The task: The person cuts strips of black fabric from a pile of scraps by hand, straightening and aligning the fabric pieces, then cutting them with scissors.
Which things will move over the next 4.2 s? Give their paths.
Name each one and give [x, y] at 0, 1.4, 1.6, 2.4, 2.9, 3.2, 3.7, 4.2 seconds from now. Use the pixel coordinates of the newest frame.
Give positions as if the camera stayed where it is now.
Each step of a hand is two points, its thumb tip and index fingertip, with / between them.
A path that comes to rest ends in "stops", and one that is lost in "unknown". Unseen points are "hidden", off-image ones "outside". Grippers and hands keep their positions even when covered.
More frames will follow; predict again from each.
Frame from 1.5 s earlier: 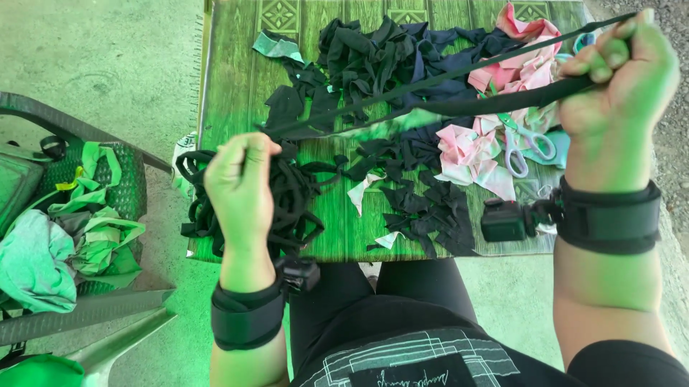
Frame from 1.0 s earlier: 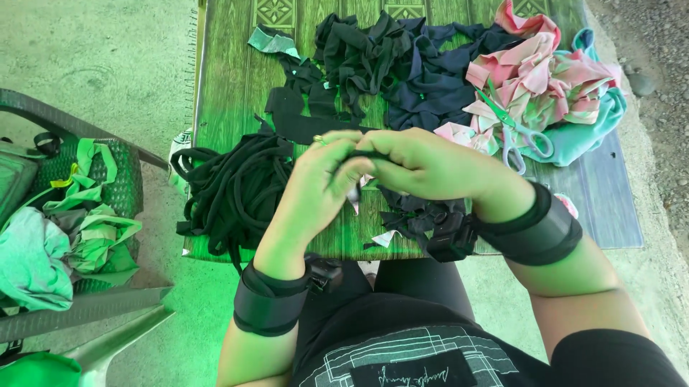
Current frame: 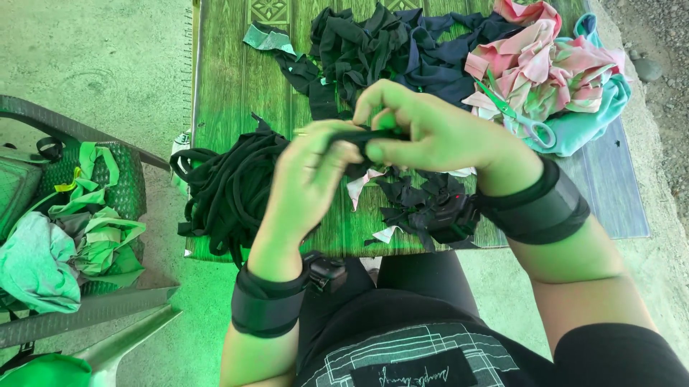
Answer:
scissors with pastel handles: [515, 117] [515, 117] [515, 117] [515, 117] [515, 117] [515, 117] [515, 117] [506, 135]
long black fabric strip: [361, 138] [381, 138] [365, 139] [352, 164] [353, 145] [400, 138] [436, 131] [354, 103]
left hand: [354, 148]/[357, 148] [349, 158]/[344, 123] [346, 161]/[330, 120] [341, 181]/[324, 122] [296, 144]/[281, 154] [349, 147]/[331, 133] [436, 147]/[437, 135] [358, 120]/[368, 100]
right hand: [368, 144]/[359, 129] [415, 160]/[389, 110] [424, 142]/[404, 125] [360, 162]/[349, 153] [431, 137]/[421, 131] [463, 124]/[456, 119] [505, 104]/[504, 103] [510, 150]/[525, 146]

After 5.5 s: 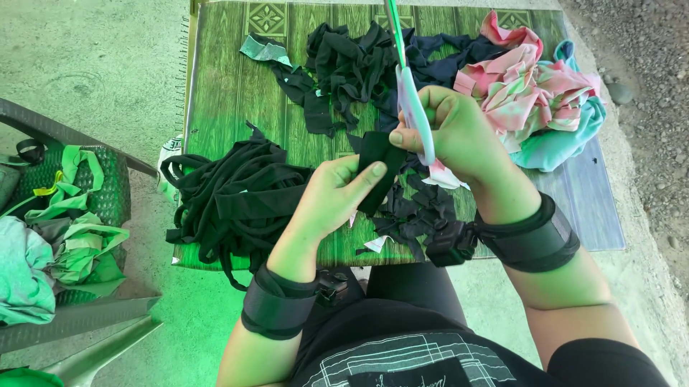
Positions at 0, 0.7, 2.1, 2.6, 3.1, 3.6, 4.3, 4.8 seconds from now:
scissors with pastel handles: [406, 81] [422, 196] [428, 198] [423, 192] [424, 200] stops
long black fabric strip: [377, 167] [359, 152] [390, 167] [390, 178] [372, 165] stops
left hand: [383, 168]/[382, 182] [365, 156]/[361, 126] [387, 153]/[386, 125] [386, 158]/[389, 143] [358, 135]/[359, 108] [354, 136]/[356, 110] [353, 132]/[349, 105] [356, 132]/[352, 105]
right hand: [393, 140]/[403, 121] [436, 243]/[434, 214] [433, 239]/[430, 225] [424, 229]/[432, 221] [418, 241]/[427, 217] [418, 238]/[426, 218] [420, 237]/[436, 223] [420, 236]/[438, 225]

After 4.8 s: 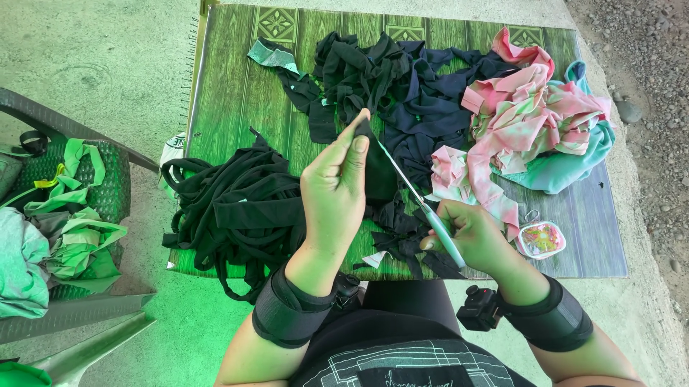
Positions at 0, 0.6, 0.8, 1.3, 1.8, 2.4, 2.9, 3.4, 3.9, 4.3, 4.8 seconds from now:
scissors with pastel handles: [426, 209] [431, 145] [442, 152] [442, 152] [442, 152] [442, 152] [442, 152] [442, 152] [442, 152] [442, 152] [492, 148]
long black fabric strip: [377, 172] [316, 183] [304, 170] [281, 162] [272, 179] [276, 194] [280, 198] [300, 198] [298, 198] [279, 194] [267, 204]
black fabric strip with pale printed patch: [305, 92] [305, 92] [305, 92] [297, 68] [413, 82] [367, 133] [407, 155] [413, 194] [422, 177] [368, 150] [361, 140]
left hand: [366, 140]/[363, 113] [255, 135]/[267, 138] [239, 127]/[260, 128] [249, 124]/[254, 111] [393, 158]/[388, 150] [347, 125]/[350, 152] [376, 150]/[375, 144] [428, 203]/[428, 176] [418, 191]/[411, 180] [371, 149]/[382, 138] [367, 148]/[367, 127]
right hand: [422, 247]/[441, 236] [446, 139]/[445, 119] [347, 86]/[341, 71] [289, 37]/[279, 21] [449, 37]/[450, 13] [410, 198]/[395, 190] [439, 153]/[410, 144] [443, 199]/[427, 188] [453, 141]/[440, 129] [466, 129]/[465, 121] [504, 159]/[499, 161]

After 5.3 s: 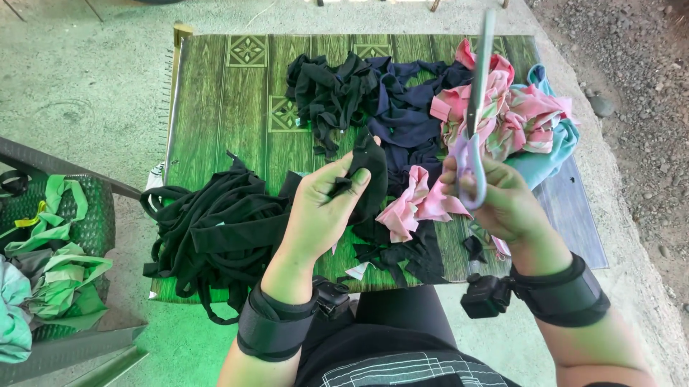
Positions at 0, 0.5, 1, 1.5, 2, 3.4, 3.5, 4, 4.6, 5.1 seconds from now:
scissors with pastel handles: [472, 134] [444, 119] [419, 122] [460, 102] [419, 188] [397, 223] [398, 223] [397, 223] [432, 168] [403, 172]
black fabric strip with pale printed patch: [369, 172] [363, 181] [358, 193] [377, 166] [328, 159] [342, 171] [341, 171] [351, 179] [348, 177] [334, 164]
pink fabric strip: [418, 204] [398, 217] stops
left hand: [368, 177]/[374, 153] [364, 191]/[358, 136] [338, 175]/[327, 140] [390, 196]/[395, 157] [353, 175]/[340, 126] [375, 199]/[341, 129] [377, 201]/[341, 128] [385, 210]/[365, 142] [342, 172]/[355, 143] [331, 158]/[349, 133]
right hand: [468, 181]/[452, 163] [402, 179]/[405, 164] [389, 184]/[395, 162] [409, 158]/[419, 139] [422, 237]/[410, 209] [399, 265]/[398, 250] [401, 266]/[399, 251] [402, 261]/[401, 248] [454, 187]/[457, 163] [364, 207]/[347, 195]

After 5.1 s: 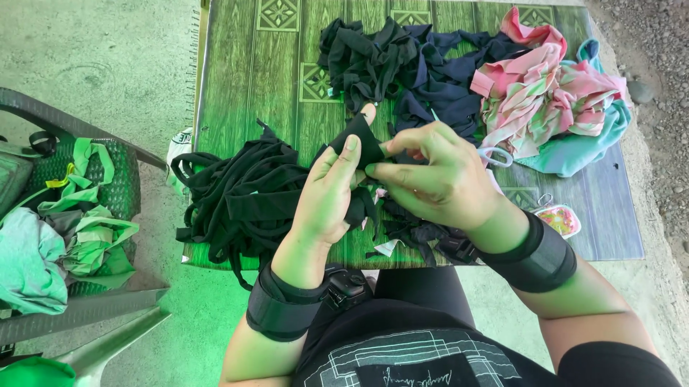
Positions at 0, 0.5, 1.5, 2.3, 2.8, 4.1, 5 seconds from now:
long black fabric strip: [264, 206] [264, 206] [271, 210] [272, 208] [342, 182] [372, 185] [373, 182]
black fabric strip with pale printed patch: [357, 142] [401, 160] [384, 187] [397, 177] [362, 182] [378, 188] [380, 179]
left hand: [355, 135]/[373, 108] [350, 146]/[369, 127] [395, 188]/[402, 173] [386, 172]/[376, 168] [342, 148]/[339, 154] [388, 188]/[400, 153] [376, 178]/[378, 150]
right hand: [388, 188]/[372, 175] [443, 156]/[433, 132] [406, 178]/[378, 142] [408, 154]/[399, 173] [398, 191]/[386, 191] [389, 179]/[401, 185] [396, 186]/[395, 180]

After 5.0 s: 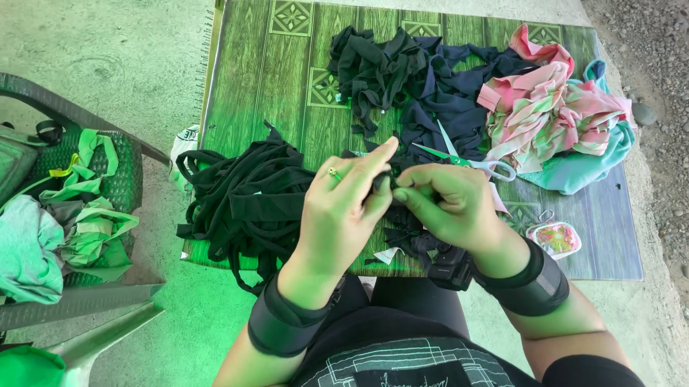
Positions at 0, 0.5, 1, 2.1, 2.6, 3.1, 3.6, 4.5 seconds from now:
scissors with pastel handles: [461, 162] [461, 162] [461, 162] [477, 163] [469, 155] [398, 179] [400, 178] [424, 180]
long black fabric strip: [383, 183] [366, 187] [373, 159] [345, 178] [349, 175] [367, 177] [370, 181] [357, 170]
black fabric strip with pale printed patch: [390, 181] [390, 192] [384, 202] [358, 180] [362, 170] [374, 172] [375, 170] [366, 172]
left hand: [386, 180]/[390, 151] [363, 171]/[368, 153] [364, 121]/[357, 121] [351, 160]/[348, 142] [347, 142]/[335, 132] [369, 146]/[361, 143] [373, 146]/[368, 137] [363, 149]/[358, 139]
right hand: [404, 188]/[403, 182] [429, 188]/[424, 187] [395, 246]/[424, 248] [489, 175]/[496, 179] [465, 202]/[442, 186] [416, 246]/[394, 200] [401, 233]/[407, 208] [428, 224]/[423, 193]

